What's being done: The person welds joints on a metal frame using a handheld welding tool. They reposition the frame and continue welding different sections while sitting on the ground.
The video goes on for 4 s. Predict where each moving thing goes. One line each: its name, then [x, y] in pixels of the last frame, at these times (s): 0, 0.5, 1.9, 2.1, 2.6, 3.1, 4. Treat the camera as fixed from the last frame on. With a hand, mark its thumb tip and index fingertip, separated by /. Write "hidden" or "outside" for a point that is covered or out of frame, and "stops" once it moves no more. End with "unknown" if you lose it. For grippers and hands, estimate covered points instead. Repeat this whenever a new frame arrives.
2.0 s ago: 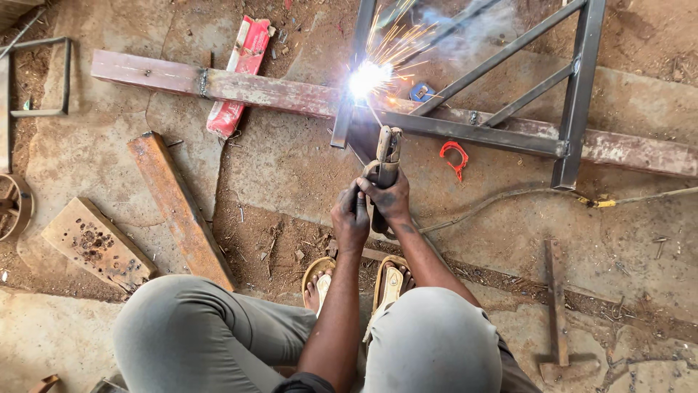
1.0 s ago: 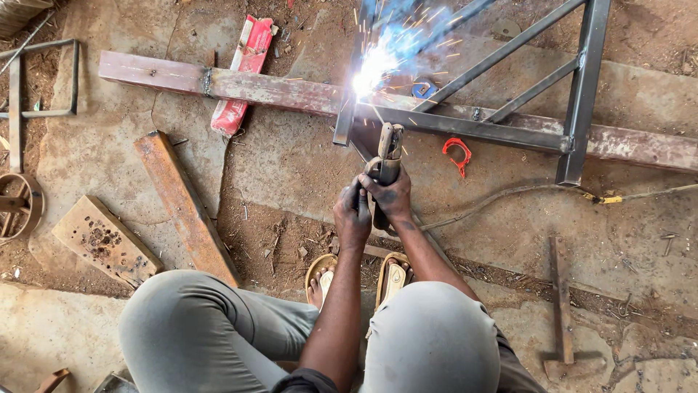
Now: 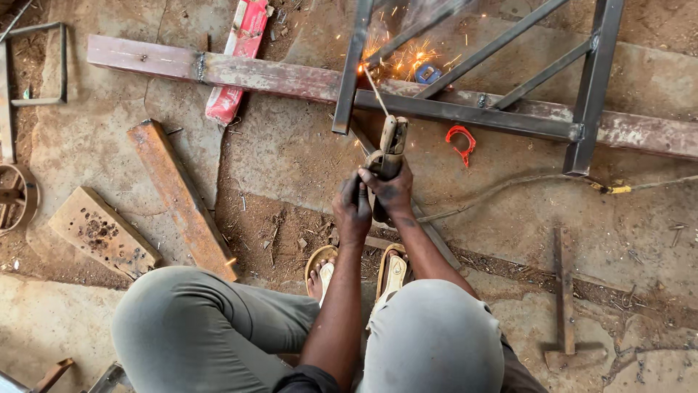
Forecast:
welding electrode holder with rod: [389, 159] [389, 161] [391, 164] [393, 167] [391, 165] [392, 166] [409, 176]
left hand: [361, 183]/[359, 170] [360, 184]/[360, 173] [362, 187]/[361, 175] [362, 188]/[361, 176] [363, 190]/[364, 177] [363, 189]/[362, 176] [378, 196]/[376, 184]
right hand: [361, 170]/[374, 160] [360, 171]/[371, 162] [361, 175]/[372, 166] [364, 176]/[377, 164] [363, 177]/[376, 167] [363, 178]/[376, 167] [380, 186]/[397, 174]

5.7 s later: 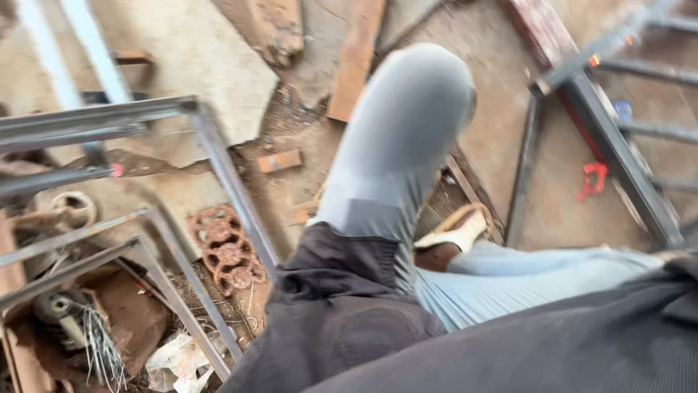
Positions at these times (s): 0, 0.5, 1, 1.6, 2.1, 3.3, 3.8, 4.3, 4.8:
welding electrode holder with rod: hidden hidden hidden [623, 222] [603, 216] [665, 154] [661, 161] [662, 156] [663, 162]
right hand: [469, 205]/[496, 208] [538, 225]/[567, 229] unknown

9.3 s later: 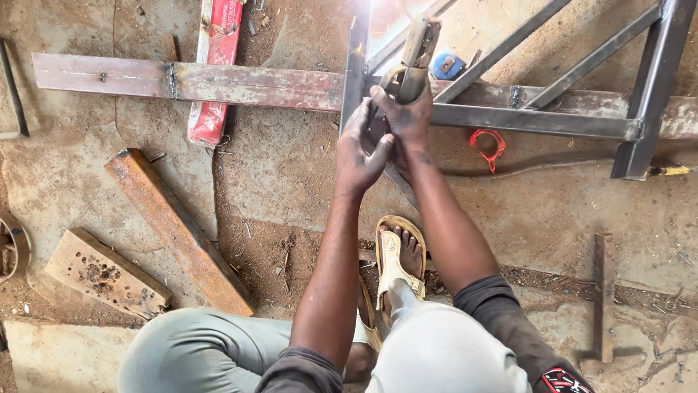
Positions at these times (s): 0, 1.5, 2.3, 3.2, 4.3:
welding electrode holder with rod: [412, 73] [411, 73] [408, 75] outside outside
left hand: [389, 140]/[364, 101] [387, 141]/[363, 103] [385, 143]/[360, 106] [424, 54]/outside [410, 54]/outside
right hand: [375, 90]/[397, 73] [374, 93]/[393, 78] [371, 94]/[389, 80] outside outside

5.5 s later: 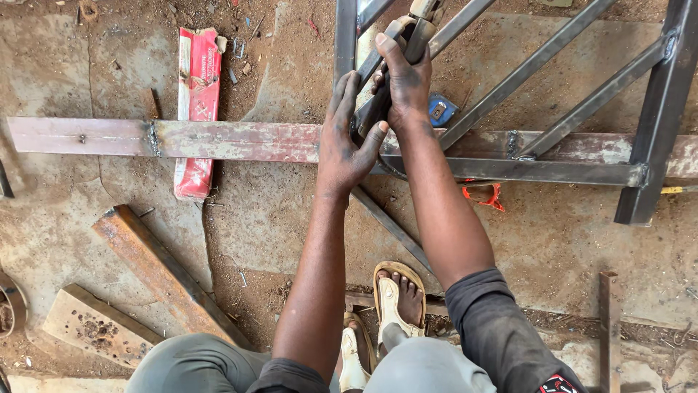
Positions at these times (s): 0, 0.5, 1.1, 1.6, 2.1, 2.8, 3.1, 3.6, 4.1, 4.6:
left hand: [389, 123]/[352, 73] [387, 126]/[354, 73] [387, 127]/[352, 75] [382, 127]/[349, 76] [378, 129]/[346, 77] [379, 127]/[347, 78] [377, 128]/[346, 79] stops
right hand: [382, 40]/[393, 32] [384, 41]/[395, 36] [386, 46]/[397, 39] [379, 46]/[390, 37] [375, 44]/[384, 45] [375, 48]/[386, 44] [373, 46]/[386, 38] [375, 49]/[387, 43] [375, 49]/[385, 39] [374, 50]/[389, 37]

